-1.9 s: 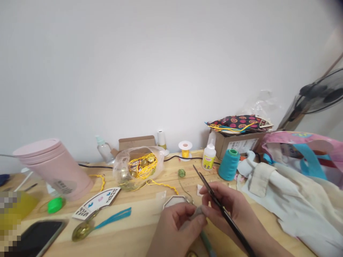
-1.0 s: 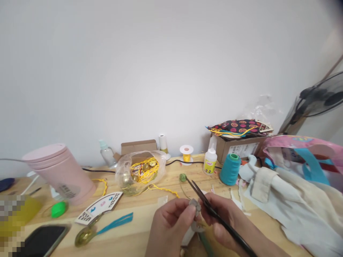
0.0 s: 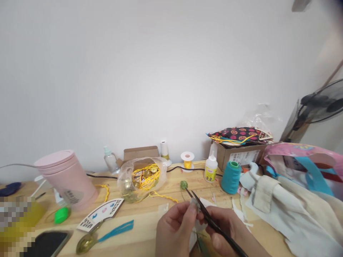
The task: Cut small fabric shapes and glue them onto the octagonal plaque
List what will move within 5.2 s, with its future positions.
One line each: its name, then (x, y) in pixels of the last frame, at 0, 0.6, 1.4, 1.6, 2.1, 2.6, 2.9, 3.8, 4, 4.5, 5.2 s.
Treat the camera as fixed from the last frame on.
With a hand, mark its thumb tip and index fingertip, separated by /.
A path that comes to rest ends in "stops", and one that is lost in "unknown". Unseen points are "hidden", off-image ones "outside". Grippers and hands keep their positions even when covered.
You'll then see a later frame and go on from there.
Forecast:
black scissors: (213, 225) (214, 225) (226, 209) (227, 212) (232, 208) (224, 216) (225, 216) (210, 226) stops
small grey fabric piece: (195, 205) (197, 205) (199, 208) (201, 213) (202, 219) (202, 218) (204, 219) (189, 206) stops
left hand: (198, 204)/(200, 211) (200, 204)/(202, 210) (201, 207)/(203, 216) (204, 211)/(204, 223) (204, 213)/(205, 223) (207, 218)/(208, 226) (208, 219)/(210, 225) (193, 204)/(194, 209) (194, 204)/(197, 212) (193, 203)/(196, 212) (193, 205)/(194, 209)
right hand: (209, 241)/(194, 227) (210, 237)/(199, 231) (211, 206)/(208, 211) (212, 215)/(210, 208) (210, 207)/(214, 199) (204, 219)/(206, 203) (206, 216)/(207, 204) (205, 236)/(191, 228) (204, 236)/(193, 234) (204, 239)/(196, 237) unknown

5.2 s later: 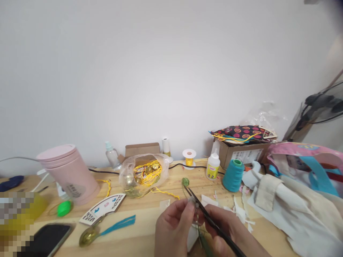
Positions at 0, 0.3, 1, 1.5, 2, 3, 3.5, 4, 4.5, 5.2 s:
black scissors: (212, 223) (212, 223) (212, 223) (231, 213) (233, 217) (214, 226) (215, 225) (215, 225) (215, 225) (218, 226)
small grey fabric piece: (192, 201) (192, 201) (193, 201) (207, 218) (210, 222) (187, 204) (189, 206) (190, 206) (190, 207) (189, 210)
left hand: (196, 201)/(197, 206) (195, 201)/(198, 202) (197, 201)/(199, 205) (210, 216)/(212, 226) (209, 214)/(214, 223) (193, 201)/(194, 209) (197, 203)/(198, 209) (198, 204)/(197, 210) (197, 205)/(195, 213) (195, 206)/(196, 213)

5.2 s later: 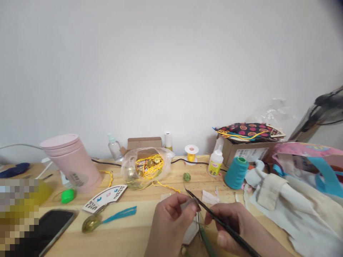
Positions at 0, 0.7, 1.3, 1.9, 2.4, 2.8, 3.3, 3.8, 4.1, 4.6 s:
black scissors: (220, 221) (230, 209) (231, 224) (233, 211) (228, 214) (215, 223) stops
small grey fabric piece: (191, 204) (197, 211) (204, 225) (202, 210) (190, 201) (178, 193) (183, 197) stops
left hand: (197, 200)/(198, 207) (208, 211)/(206, 219) (213, 227)/(214, 228) (213, 215)/(211, 216) (198, 203)/(200, 211) (188, 195)/(190, 201) (194, 199)/(195, 207) (195, 198)/(193, 208) stops
right hand: (214, 239)/(206, 230) (215, 215)/(212, 207) (215, 226)/(208, 212) (209, 208)/(211, 197) (215, 223)/(206, 201) (206, 236)/(200, 229) (204, 240)/(201, 230) (204, 238)/(204, 235) (206, 237)/(205, 235) (208, 235)/(207, 238)

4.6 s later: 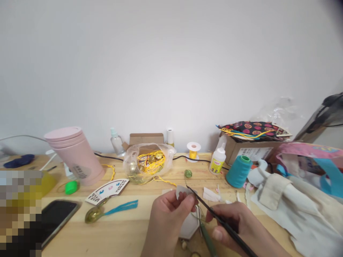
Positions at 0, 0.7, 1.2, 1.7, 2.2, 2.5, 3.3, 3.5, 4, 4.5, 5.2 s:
black scissors: (219, 219) (215, 217) (214, 216) (215, 217) (216, 217) (214, 216) (216, 215) (222, 214) (237, 209) (238, 204) (217, 213)
small grey fabric piece: (184, 191) (185, 191) (185, 191) (187, 192) (188, 192) (188, 192) (187, 192) (185, 192) (207, 206) (213, 205) (191, 187)
left hand: (195, 193)/(193, 204) (197, 191)/(197, 199) (195, 190)/(196, 198) (196, 193)/(197, 204) (199, 192)/(200, 204) (198, 192)/(199, 205) (196, 193)/(197, 201) (196, 194)/(195, 204) (224, 216)/(217, 226) (220, 214)/(219, 211) (194, 188)/(197, 193)
right hand: (210, 231)/(208, 234) (205, 228)/(206, 231) (208, 231)/(204, 229) (216, 241)/(203, 226) (214, 234)/(202, 226) (211, 233)/(203, 227) (206, 228)/(216, 233) (208, 220)/(221, 227) (217, 216)/(214, 201) (216, 202)/(217, 192) (212, 226)/(202, 216)

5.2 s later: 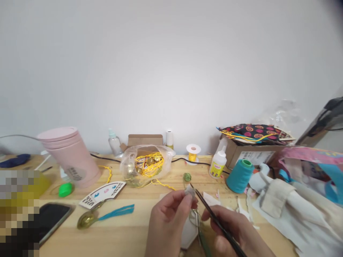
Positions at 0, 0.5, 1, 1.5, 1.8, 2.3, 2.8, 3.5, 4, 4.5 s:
black scissors: (217, 221) (218, 224) (216, 223) (216, 224) (217, 225) (220, 227) (222, 228) (224, 229) (225, 234) (226, 235)
small grey fabric piece: (190, 193) (196, 198) (191, 193) (190, 194) (191, 196) (191, 200) (193, 207) (194, 209) (197, 215) (197, 217)
left hand: (193, 194)/(196, 199) (203, 203)/(206, 215) (199, 199)/(200, 210) (199, 200)/(200, 212) (197, 202)/(199, 210) (197, 207)/(199, 217) (199, 210)/(199, 221) (198, 211)/(198, 224) (201, 215)/(199, 228) (201, 217)/(199, 230)
right hand: (211, 238)/(201, 224) (208, 240)/(203, 232) (211, 238)/(204, 233) (209, 235)/(212, 241) (210, 242)/(214, 245) (216, 244)/(217, 248) (218, 249)/(220, 249) outside/(218, 241) outside/(218, 248) outside/(218, 246)

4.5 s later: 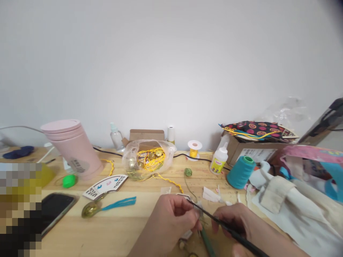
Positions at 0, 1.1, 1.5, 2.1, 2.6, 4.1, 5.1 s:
black scissors: (226, 227) (224, 225) (216, 219) (216, 220) (220, 224) (231, 217) (236, 212)
small grey fabric piece: (198, 210) (195, 204) (195, 199) (196, 200) (195, 199) (204, 212) (207, 200)
left hand: (202, 210)/(200, 222) (199, 205)/(198, 219) (198, 200)/(199, 214) (199, 202)/(199, 215) (199, 207)/(199, 216) (209, 222)/(211, 231) (214, 210)/(214, 206)
right hand: outside/(218, 238) (230, 249)/(212, 235) (218, 236)/(210, 237) (215, 238)/(214, 239) (219, 243)/(224, 245) (209, 220)/(208, 205) (211, 204)/(215, 193)

